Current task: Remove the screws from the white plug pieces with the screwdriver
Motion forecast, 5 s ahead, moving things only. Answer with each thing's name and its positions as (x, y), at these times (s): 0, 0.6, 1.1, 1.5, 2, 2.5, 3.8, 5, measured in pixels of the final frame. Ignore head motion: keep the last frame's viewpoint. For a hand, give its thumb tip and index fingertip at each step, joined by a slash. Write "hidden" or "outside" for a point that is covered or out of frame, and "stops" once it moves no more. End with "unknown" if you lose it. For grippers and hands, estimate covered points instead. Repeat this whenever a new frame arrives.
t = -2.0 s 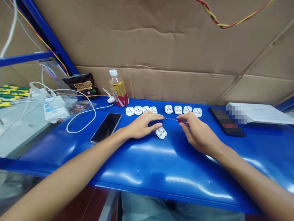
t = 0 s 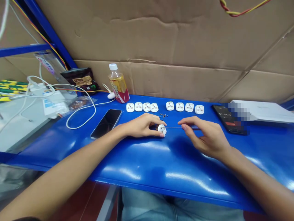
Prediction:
left hand: (165, 138)/(167, 132) (167, 140)/(168, 134) (167, 142)/(168, 135) (168, 140)/(169, 134) (167, 138)/(171, 129) (168, 138)/(171, 129) (168, 140)/(173, 131) (168, 140)/(173, 131)
right hand: (184, 126)/(179, 125) (185, 128)/(182, 126) (185, 128)/(182, 125) (187, 127)/(182, 124) (188, 127)/(183, 127) (189, 127)/(184, 125) (187, 130)/(181, 126) (190, 129)/(184, 125)

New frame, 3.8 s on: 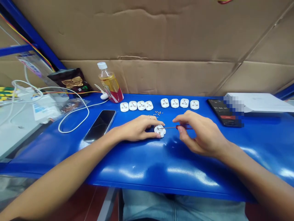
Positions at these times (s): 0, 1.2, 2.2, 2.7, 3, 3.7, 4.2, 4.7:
red-handled screwdriver: (176, 127) (177, 126) (177, 128) (179, 131) (179, 129) (179, 124) (175, 113) (180, 110)
left hand: (162, 138)/(167, 129) (162, 139)/(167, 128) (163, 138)/(167, 128) (163, 139)/(167, 129) (163, 139)/(168, 128) (162, 134)/(166, 122) (159, 120)/(163, 118) (165, 131)/(160, 130)
right hand: (179, 128)/(173, 124) (182, 126)/(177, 122) (182, 129)/(177, 128) (182, 128)/(174, 128) (175, 130)/(173, 126) (178, 120)/(181, 123) (179, 112)/(175, 114) (182, 108)/(179, 111)

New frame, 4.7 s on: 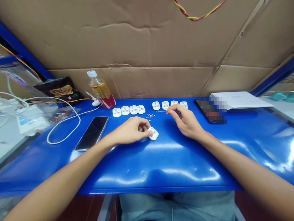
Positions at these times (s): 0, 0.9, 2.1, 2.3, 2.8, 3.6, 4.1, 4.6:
red-handled screwdriver: (168, 112) (164, 116) (168, 115) (169, 115) (169, 118) (163, 130) (164, 130) (164, 127)
white plug piece: (153, 134) (148, 105) stops
white plug piece: (156, 106) (156, 106) (156, 106) (156, 106) (150, 119) (147, 133) stops
left hand: (156, 133)/(152, 133) (148, 103)/(150, 103) (153, 104)/(153, 100) (158, 101)/(156, 101) (153, 115)/(149, 118) (149, 141)/(154, 130) (150, 141)/(154, 131) (150, 140)/(154, 130)
right hand: (170, 111)/(168, 113) (168, 115)/(165, 118) (173, 111)/(169, 112) (173, 111)/(169, 112) (172, 118)/(170, 116) (168, 132)/(162, 133) (168, 132)/(162, 132) (164, 130)/(162, 127)

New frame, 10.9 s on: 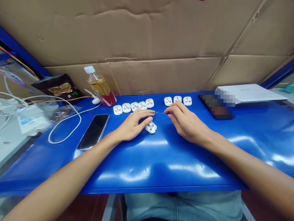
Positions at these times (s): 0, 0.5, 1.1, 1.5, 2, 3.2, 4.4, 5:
red-handled screwdriver: (167, 113) (167, 120) (165, 123) (165, 122) (166, 124) (168, 124) stops
left hand: (153, 118)/(158, 116) (154, 129)/(151, 122) (153, 132)/(154, 122) (154, 132)/(154, 122) (154, 134)/(157, 123) (156, 133)/(162, 121) (158, 129)/(161, 119) (158, 129)/(161, 119)
right hand: (170, 116)/(164, 113) (172, 122)/(167, 121) (169, 124)/(165, 124) (170, 124)/(165, 123) (167, 123)/(166, 120) (170, 126)/(166, 125) (170, 124)/(165, 123) (172, 124)/(166, 125)

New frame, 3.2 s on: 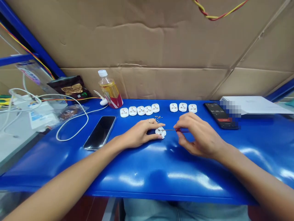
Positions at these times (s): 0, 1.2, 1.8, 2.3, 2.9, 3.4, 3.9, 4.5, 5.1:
red-handled screwdriver: (176, 130) (177, 127) (177, 129) (177, 128) (178, 128) (178, 125) (180, 125) (177, 117) (179, 116)
left hand: (163, 138)/(168, 127) (164, 134)/(168, 124) (165, 134)/(168, 124) (165, 133)/(168, 123) (165, 134)/(167, 123) (165, 133)/(167, 124) (164, 134)/(167, 123) (159, 122)/(164, 121) (159, 120)/(164, 119)
right hand: (179, 132)/(175, 131) (179, 130)/(173, 128) (181, 131)/(175, 131) (179, 130)/(176, 128) (180, 129)/(176, 130) (179, 128)/(177, 125) (184, 127)/(181, 126) (180, 120)/(178, 118) (182, 118)/(180, 116)

